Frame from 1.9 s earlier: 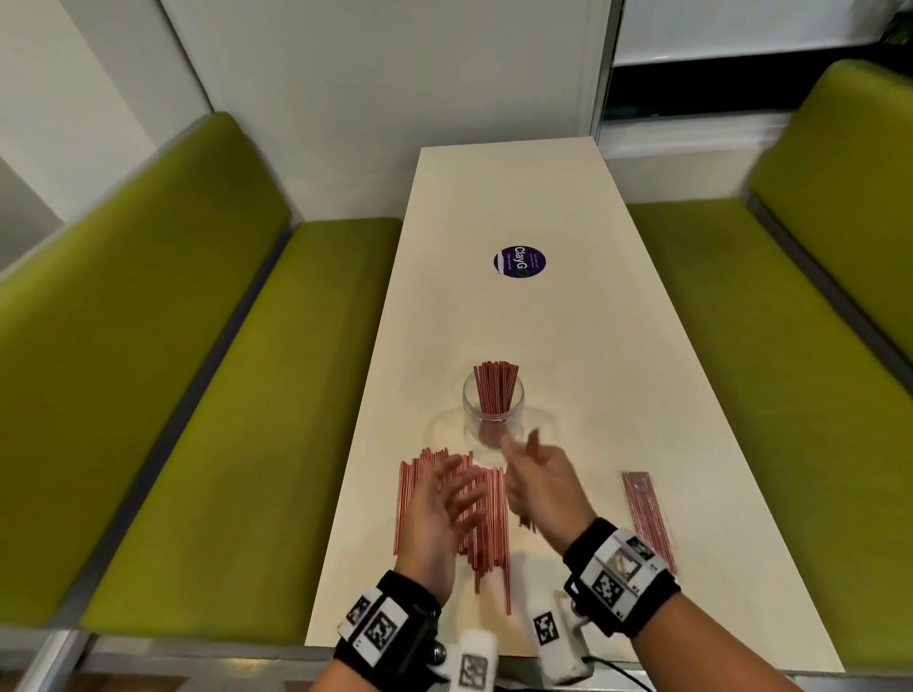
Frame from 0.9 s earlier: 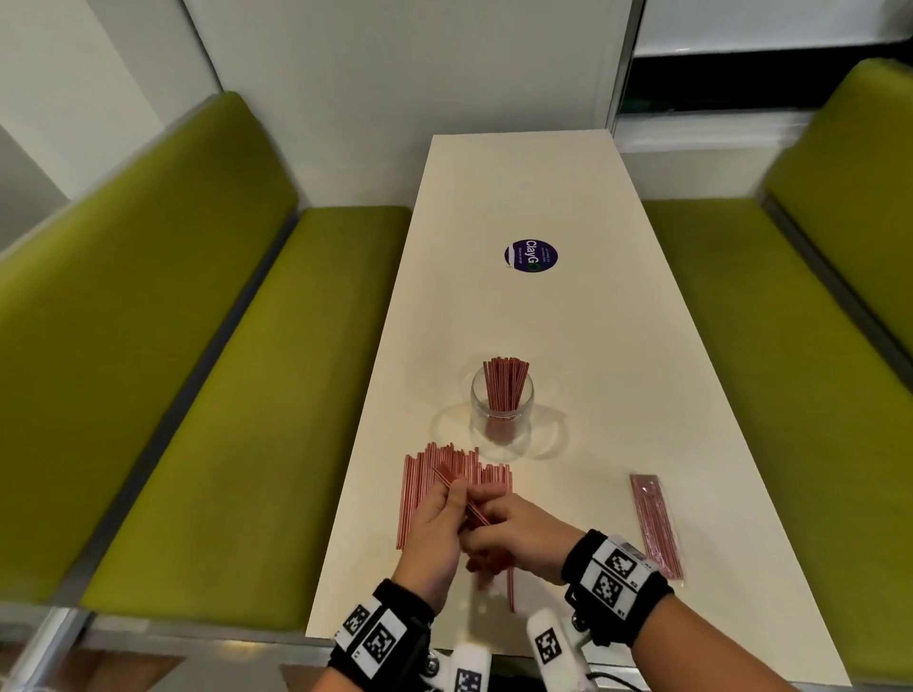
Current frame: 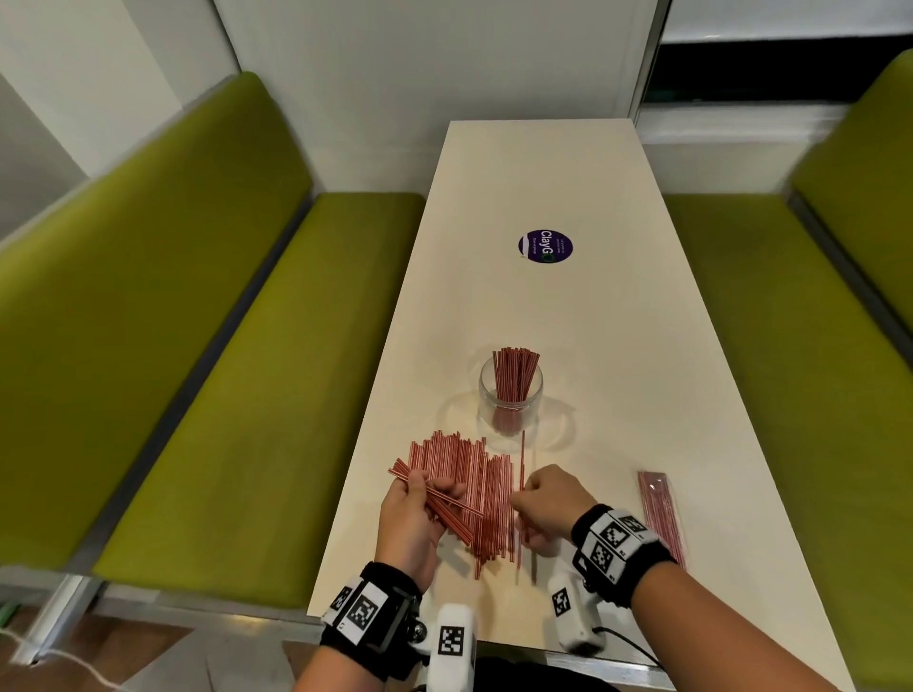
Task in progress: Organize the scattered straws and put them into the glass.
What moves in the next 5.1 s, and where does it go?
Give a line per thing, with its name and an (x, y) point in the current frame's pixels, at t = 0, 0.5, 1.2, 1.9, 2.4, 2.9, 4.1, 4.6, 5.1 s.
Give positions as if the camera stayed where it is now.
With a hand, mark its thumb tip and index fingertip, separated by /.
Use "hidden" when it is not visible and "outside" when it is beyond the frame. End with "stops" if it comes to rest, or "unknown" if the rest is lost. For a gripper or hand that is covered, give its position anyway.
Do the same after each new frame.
bunch of red straws: (434, 502) (438, 499) (458, 482) (495, 451) (520, 416) (519, 414) (502, 369) (522, 372) hidden
left hand: (413, 472)/(442, 480) (420, 465)/(442, 473) (430, 448)/(447, 447) (482, 433)/(515, 437) (513, 387)/(543, 386) (511, 385)/(521, 401) (479, 347)/(491, 348) (519, 369)/(528, 354) (526, 369)/(535, 332)
right hand: (516, 507)/(525, 513) (506, 514)/(500, 522) (489, 496)/(492, 516) (499, 449)/(493, 456) (529, 408)/(523, 450) (530, 397)/(531, 441) (550, 390)/(542, 397) (503, 408)/(534, 359) (504, 402)/(544, 352)

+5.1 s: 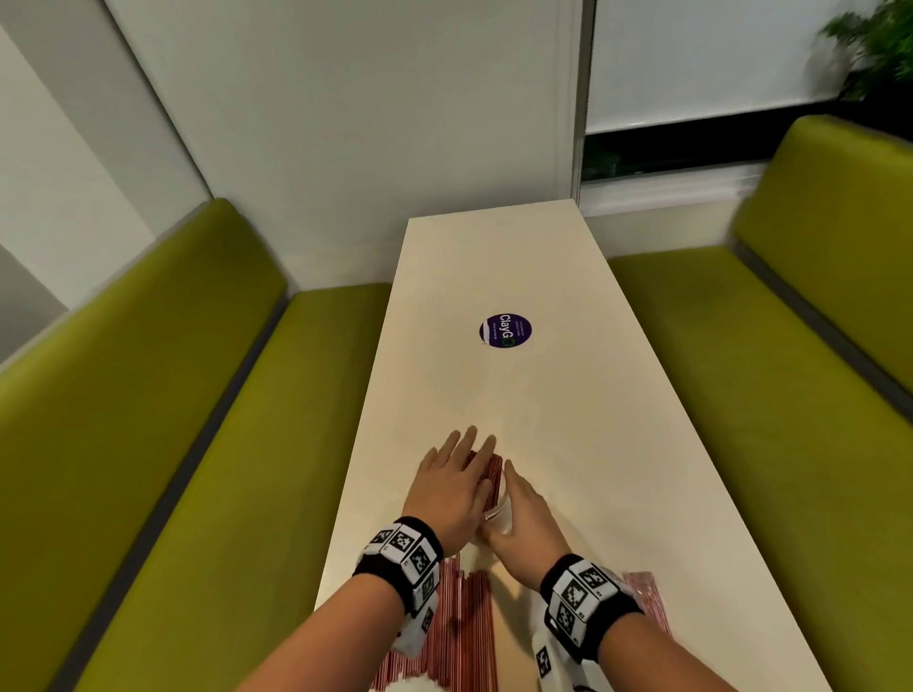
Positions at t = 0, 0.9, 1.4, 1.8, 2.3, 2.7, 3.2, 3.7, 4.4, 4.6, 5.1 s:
bunch of red straws: hidden hidden (485, 640) (461, 639) (427, 618) (394, 622) (402, 648) (451, 623) (483, 575) (478, 560) (478, 536)
left hand: (487, 478)/(492, 435) (443, 637)/(450, 641) (431, 626)/(445, 633) (445, 598)/(462, 606) (394, 561)/(425, 576) (402, 603)/(436, 618) (406, 630)/(429, 656) (440, 605)/(466, 633) (486, 573)/(500, 618) (430, 532)/(475, 566) (461, 531)/(490, 526)
right hand: (467, 518)/(505, 454) (457, 629)/(488, 621) (479, 617)/(485, 628) (449, 614)/(445, 620) (435, 605)/(424, 639) (454, 601)/(447, 632) (480, 613)/(484, 633) (448, 609)/(458, 631) (475, 523)/(479, 572) (485, 493)/(489, 544) (452, 506)/(458, 551)

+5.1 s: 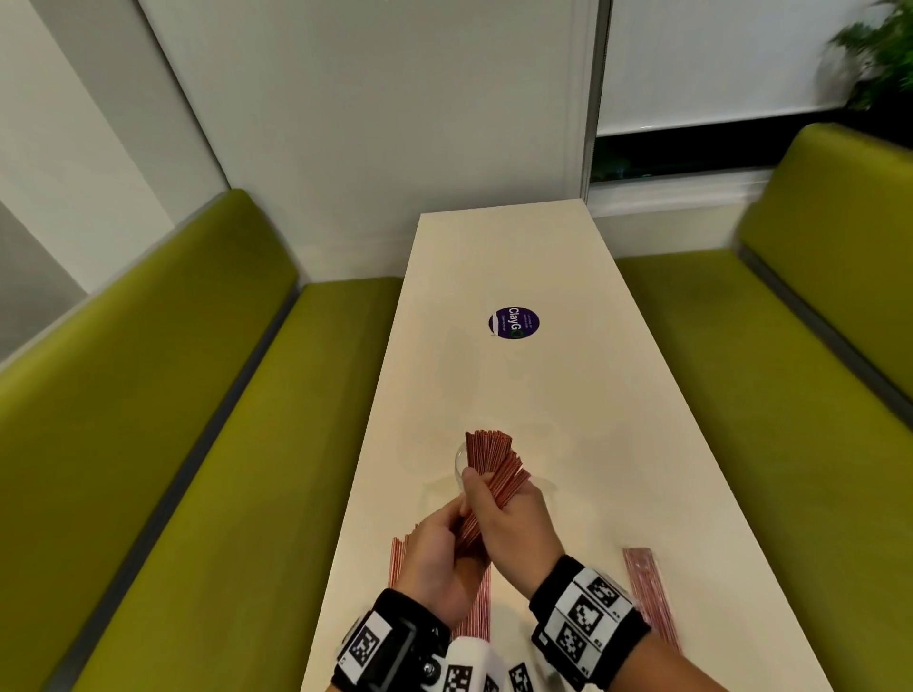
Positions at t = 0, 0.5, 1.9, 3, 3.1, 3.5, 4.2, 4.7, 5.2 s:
bunch of red straws: (491, 501) (500, 511) (477, 437) hidden hidden hidden hidden hidden hidden
bunch of red straws: hidden hidden hidden hidden hidden hidden (481, 596) (466, 606) (448, 549)
left hand: (475, 496)/(501, 494) (497, 481)/(513, 477) (465, 423)/(467, 428) (509, 440)/(505, 406) (483, 439)/(479, 409) (422, 513)/(431, 511) (445, 575)/(454, 581) (467, 539)/(481, 556) (409, 492)/(425, 501)
right hand: (468, 471)/(472, 512) (489, 522)/(490, 537) (531, 442)/(527, 465) (534, 502)/(534, 511) (523, 522)/(524, 531) (455, 584)/(484, 580) (483, 580)/(488, 590) (456, 593)/(450, 601) (462, 536)/(447, 584)

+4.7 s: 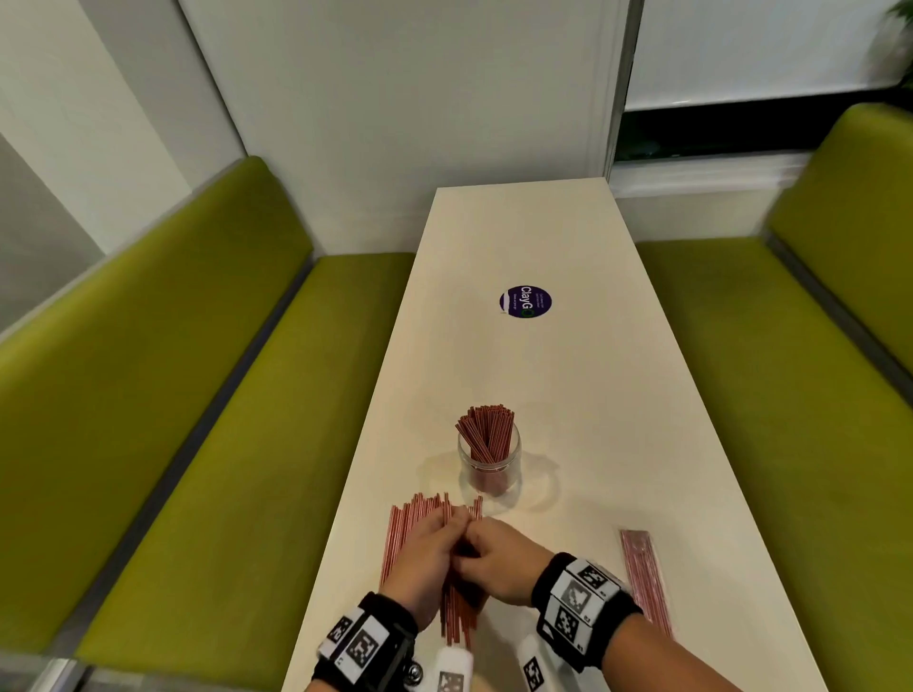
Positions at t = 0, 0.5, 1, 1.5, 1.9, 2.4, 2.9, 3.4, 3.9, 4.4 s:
bunch of red straws: (458, 574) (443, 517) (447, 521) (454, 531) (454, 516) (403, 543) (432, 565) (466, 534) (469, 499) (470, 474)
left hand: (463, 510)/(476, 527) (407, 460)/(422, 470) (452, 531)/(443, 513) (447, 505)/(459, 521) (444, 526)/(462, 536) (398, 554)/(423, 553) (418, 560)/(433, 582) (460, 543)/(482, 543) (442, 490)/(471, 515) (443, 460)/(488, 471)
right hand: (449, 560)/(443, 568) (458, 506)/(441, 551) (475, 504)/(476, 530) (453, 508)/(471, 531) (459, 466)/(468, 484) (472, 549)/(470, 560) (443, 549)/(454, 563) (452, 506)/(474, 529) (471, 454)/(471, 501) (465, 433)/(464, 473)

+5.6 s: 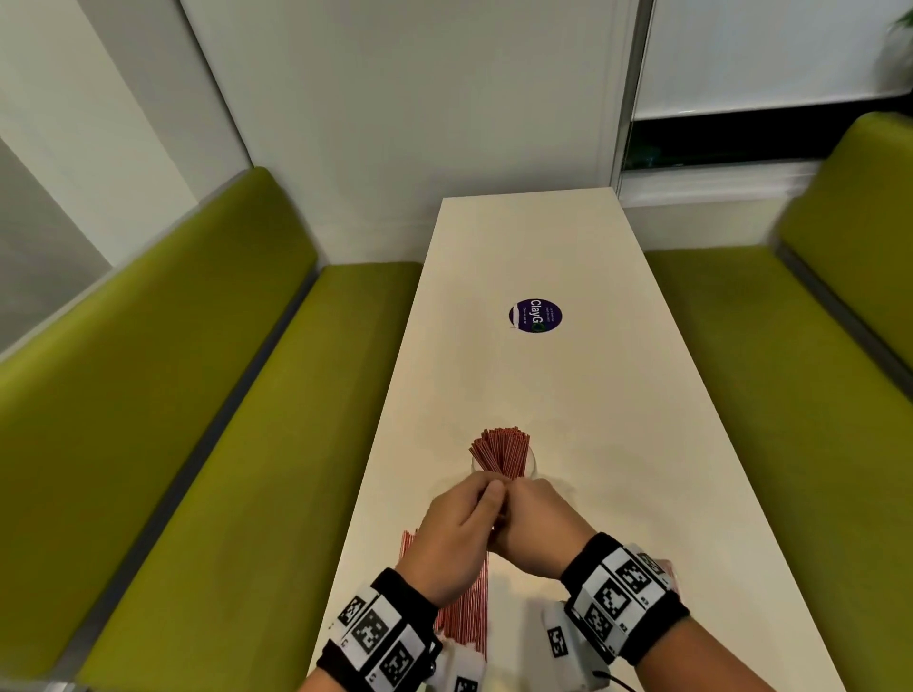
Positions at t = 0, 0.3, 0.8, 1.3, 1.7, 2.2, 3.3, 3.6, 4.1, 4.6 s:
bunch of red straws: hidden hidden (509, 488) (507, 481) (502, 453) hidden hidden hidden hidden hidden
bunch of red straws: hidden hidden hidden hidden hidden hidden hidden (478, 592) (451, 629) (435, 576)
left hand: (498, 485)/(522, 490) (506, 495)/(513, 500) (482, 471)/(487, 475) (491, 470)/(504, 472) (490, 431)/(492, 437) (518, 454)/(517, 418) (423, 575)/(434, 581) (430, 588)/(440, 592) (457, 552)/(472, 574) (394, 515)/(418, 534)
right hand: (480, 524)/(478, 522) (482, 524)/(484, 502) (519, 460)/(511, 481) (522, 449)/(548, 497) (536, 467)/(545, 448) (513, 482)/(532, 440) (464, 565)/(475, 563) (473, 567)/(480, 573) (437, 611)/(444, 634) (464, 561)/(453, 585)

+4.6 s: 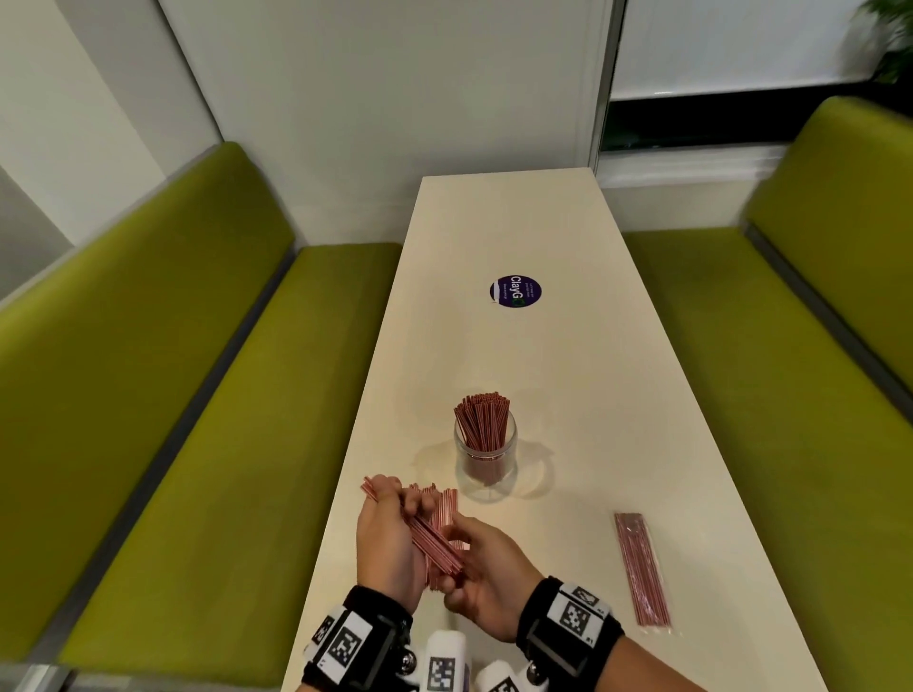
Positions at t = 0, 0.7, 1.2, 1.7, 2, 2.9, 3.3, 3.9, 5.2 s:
bunch of red straws: (421, 531) (443, 529) (455, 517) (469, 493) (511, 506) (534, 517) (504, 500) (515, 446) (537, 504)
left hand: (380, 475)/(403, 491) (428, 498)/(431, 500) (437, 513)/(444, 524) (446, 493)/(455, 512) (455, 544)/(445, 573) (446, 552)/(449, 567) (507, 529)/(509, 548) (488, 449)/(521, 464) (549, 500)/(550, 497)
right hand: (448, 517)/(438, 540) (456, 512)/(467, 549) (471, 487)/(474, 501) (455, 481)/(453, 513) (507, 479)/(500, 507) (524, 495)/(514, 513) (478, 473)/(488, 509) (498, 423)/(490, 466) (538, 490)/(519, 485)

